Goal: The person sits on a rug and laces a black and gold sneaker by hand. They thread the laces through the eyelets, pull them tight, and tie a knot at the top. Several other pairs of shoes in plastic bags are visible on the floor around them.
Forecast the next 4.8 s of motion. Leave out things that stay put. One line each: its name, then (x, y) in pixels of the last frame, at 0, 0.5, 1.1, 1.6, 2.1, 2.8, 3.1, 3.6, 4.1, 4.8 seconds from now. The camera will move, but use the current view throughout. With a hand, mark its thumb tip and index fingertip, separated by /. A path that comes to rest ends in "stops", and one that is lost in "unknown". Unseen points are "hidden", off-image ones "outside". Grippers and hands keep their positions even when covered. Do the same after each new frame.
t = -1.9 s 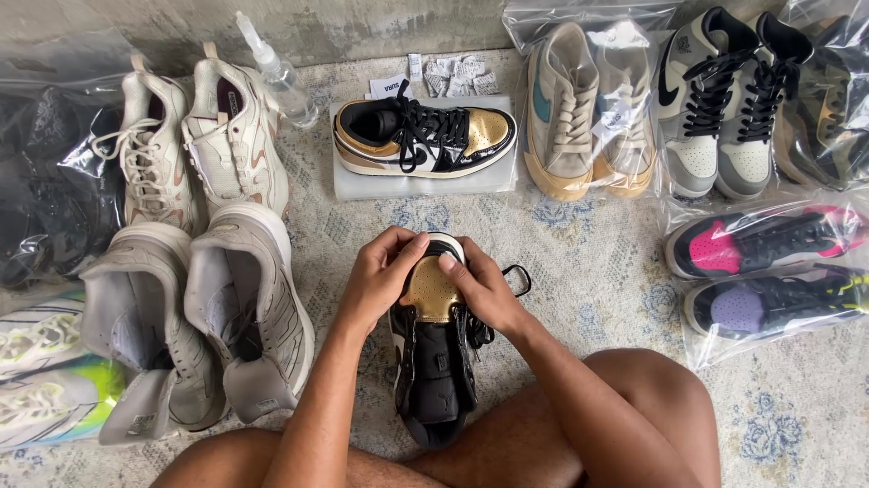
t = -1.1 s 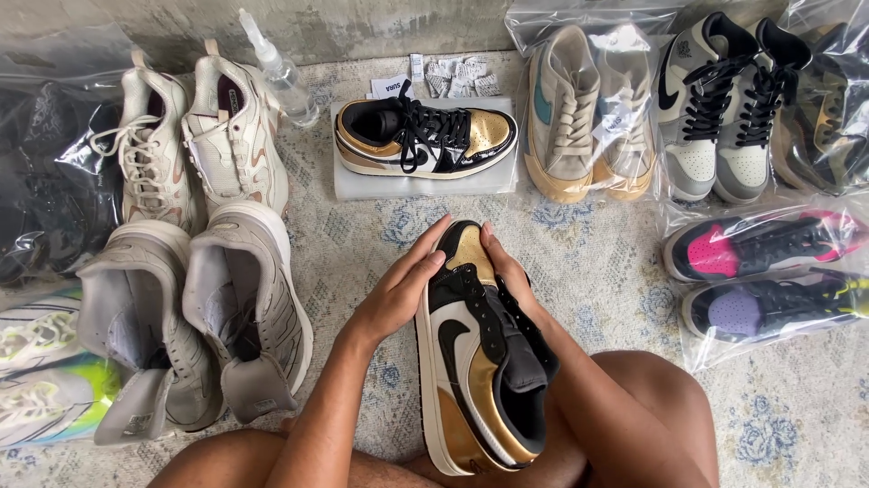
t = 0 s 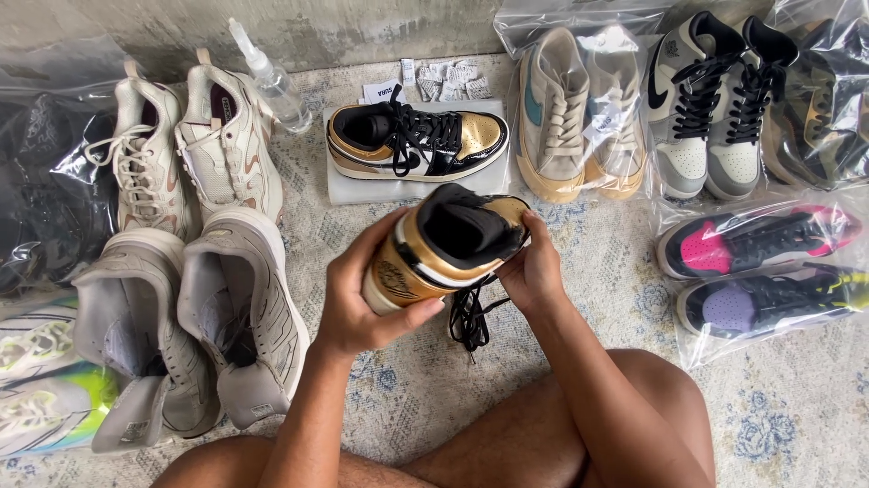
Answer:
black and gold sneaker: (448, 251) (423, 215) (388, 225) (391, 234) (394, 205) (450, 270) (444, 264) (368, 221) (408, 252) (477, 270)
left hand: (449, 309)/(415, 216) (315, 227)/(331, 216) (327, 222)/(286, 192) (372, 224)/(292, 184) (389, 226)/(365, 195) (438, 253)/(438, 228) (428, 250)/(424, 228) (321, 217)/(359, 199) (350, 245)/(386, 226) (420, 257)/(449, 243)
right hand: (534, 210)/(509, 214) (512, 222)/(530, 192) (480, 243)/(474, 240) (460, 293)/(434, 250) (409, 316)/(430, 227) (491, 242)/(486, 204) (487, 248)/(496, 239) (446, 332)/(450, 328) (432, 381)/(417, 368) (413, 308)/(433, 248)

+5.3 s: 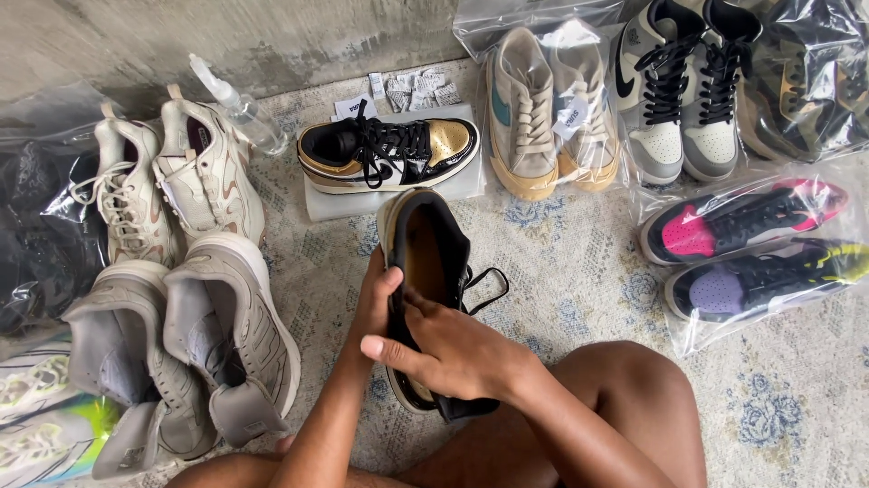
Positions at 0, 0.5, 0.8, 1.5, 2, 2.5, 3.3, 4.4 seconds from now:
black and gold sneaker: (426, 287) (439, 290) (424, 291) (406, 276) (425, 290) (448, 298) (437, 291) (459, 304)
left hand: (398, 274)/(410, 238) (418, 312)/(415, 232) (393, 286)/(408, 233) (356, 277)/(395, 251) (382, 303)/(414, 251) (411, 313)/(424, 245) (401, 284)/(413, 236) (418, 309)/(440, 255)
right hand: (370, 344)/(445, 367) (369, 328)/(423, 249) (362, 340)/(398, 282) (354, 372)/(394, 304) (351, 374)/(402, 292) (369, 315)/(435, 245) (367, 317)/(421, 244) (377, 306)/(437, 233)

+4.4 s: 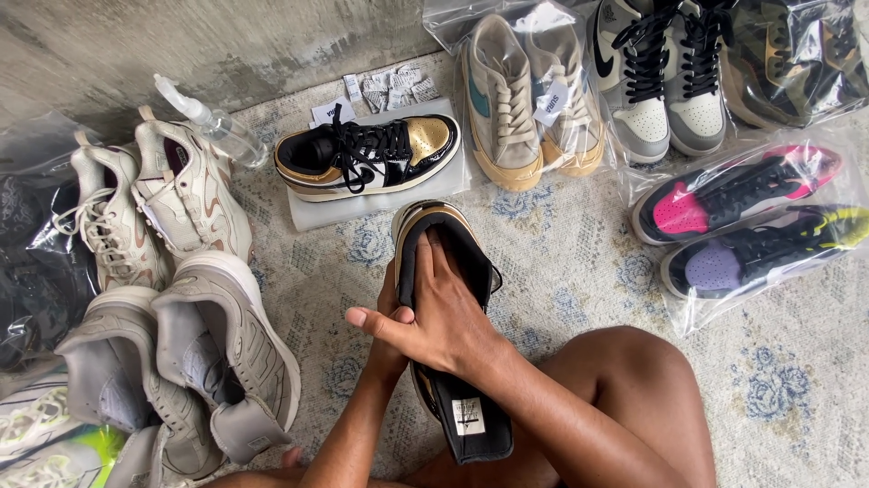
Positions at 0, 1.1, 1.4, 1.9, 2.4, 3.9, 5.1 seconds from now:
black and gold sneaker: (445, 305) (439, 302) (418, 290) (405, 278) (390, 269) (375, 259) (413, 274)
left hand: (402, 313)/(426, 256) (402, 294)/(410, 247) (386, 283)/(383, 243) (410, 313)/(362, 229) (426, 320)/(329, 233) (357, 256)/(330, 218) (398, 261)/(368, 208)
right hand: (358, 315)/(419, 235) (360, 310)/(415, 256) (352, 365)/(412, 306) (445, 351)/(440, 342) (427, 288)/(423, 271) (434, 302)/(403, 205) (435, 260)/(423, 243)

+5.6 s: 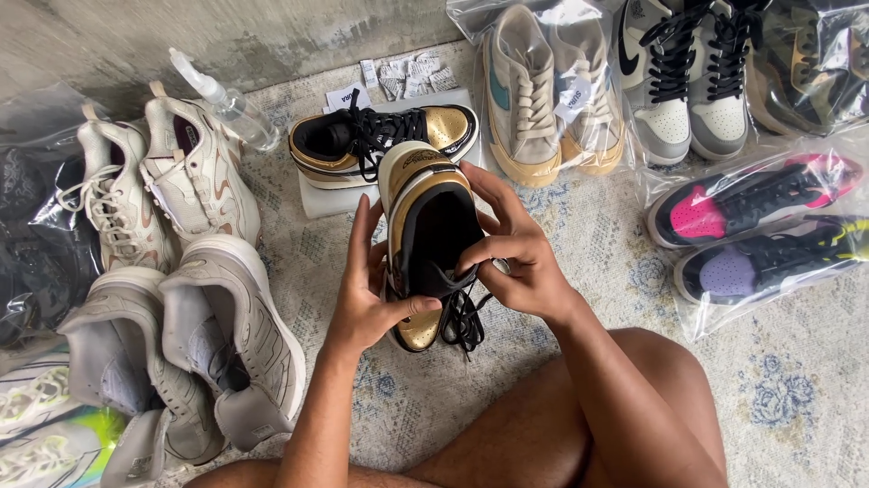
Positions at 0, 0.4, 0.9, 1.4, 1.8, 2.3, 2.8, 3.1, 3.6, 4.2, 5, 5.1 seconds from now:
black and gold sneaker: (428, 247) (423, 258) (424, 327) (446, 272) (433, 255) (446, 261) (401, 221) (408, 228) (420, 243) (434, 282) stops
black shoelace: (463, 317) (463, 317) (463, 317) (463, 317) (463, 317) (463, 317) (463, 317) (456, 327) (449, 364) (514, 297) stops
left hand: (446, 309)/(366, 200) (428, 294)/(360, 197) (415, 269)/(449, 252) (391, 324)/(425, 235) (350, 275)/(400, 216) (413, 296)/(415, 253) (350, 270)/(358, 229) (356, 269)/(362, 228) (389, 268)/(388, 230) (401, 310)/(409, 263) (392, 294)/(393, 257) (396, 297)/(394, 258)
right hand: (472, 259)/(457, 272) (460, 258)/(461, 177) (484, 236)/(460, 203) (529, 186)/(508, 158) (538, 182)/(507, 176) (534, 178)/(509, 159) (473, 285)/(457, 246) (479, 330)/(452, 288) (486, 351)/(473, 351) (532, 292)/(527, 281) (519, 286)/(515, 272) (519, 284)/(515, 272)

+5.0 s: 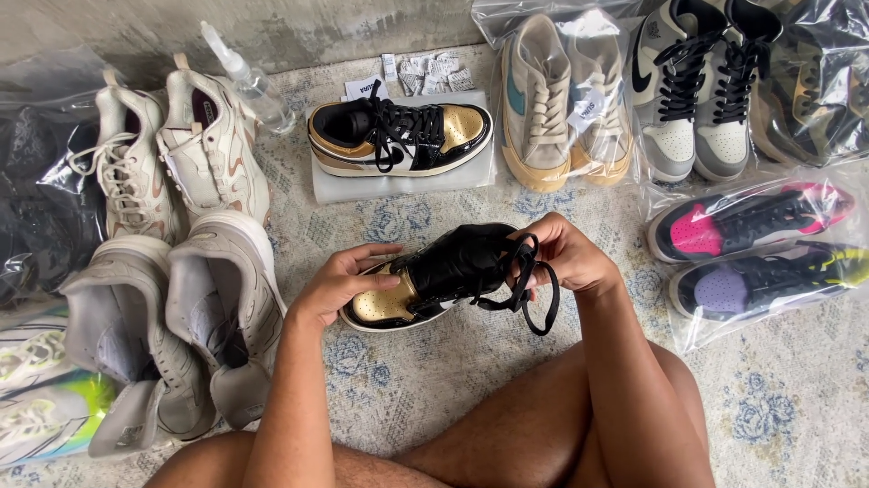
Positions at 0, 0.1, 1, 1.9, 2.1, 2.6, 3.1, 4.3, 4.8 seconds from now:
black and gold sneaker: (434, 278) (436, 279) (434, 272) (415, 282) stops
black shoelace: (527, 282) (526, 285) (505, 353) outside outside outside outside outside outside
left hand: (396, 284)/(398, 249) (399, 287)/(399, 250) (428, 320)/(416, 278) (363, 320)/(369, 265) (410, 337)/(414, 299) (334, 315)/(346, 299) (323, 334)/(324, 276) (198, 287)/(204, 311) (400, 332)/(406, 308)
right hand: (524, 283)/(521, 270) (524, 281)/(521, 270) (501, 276)/(499, 263) (428, 315)/(435, 300) (427, 324)/(432, 313) (459, 386)/(417, 311) (418, 323)/(401, 340) (483, 287)/(481, 307) (407, 321)/(408, 334)

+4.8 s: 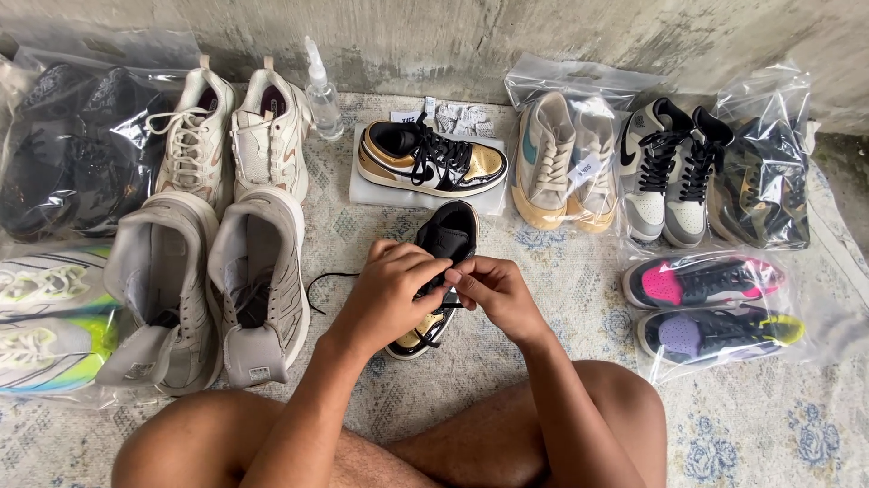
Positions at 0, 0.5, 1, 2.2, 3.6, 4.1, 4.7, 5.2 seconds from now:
black shoelace: (432, 305) (412, 282) (414, 272) (422, 296) (407, 279) (419, 289) (410, 284) (401, 266)
left hand: (444, 286)/(453, 267) (387, 249)/(393, 243) (360, 239)/(362, 231) (418, 261)/(417, 275) (386, 237)/(373, 252) (411, 241)/(399, 246) (435, 273)/(435, 290) (371, 232)/(359, 243)
right hand: (453, 276)/(451, 288) (471, 266)/(466, 292) (529, 282)/(522, 310) (466, 282)/(463, 308) (467, 282)/(462, 310) (467, 285)/(462, 313) (456, 287)/(453, 314) (472, 278)/(465, 305)

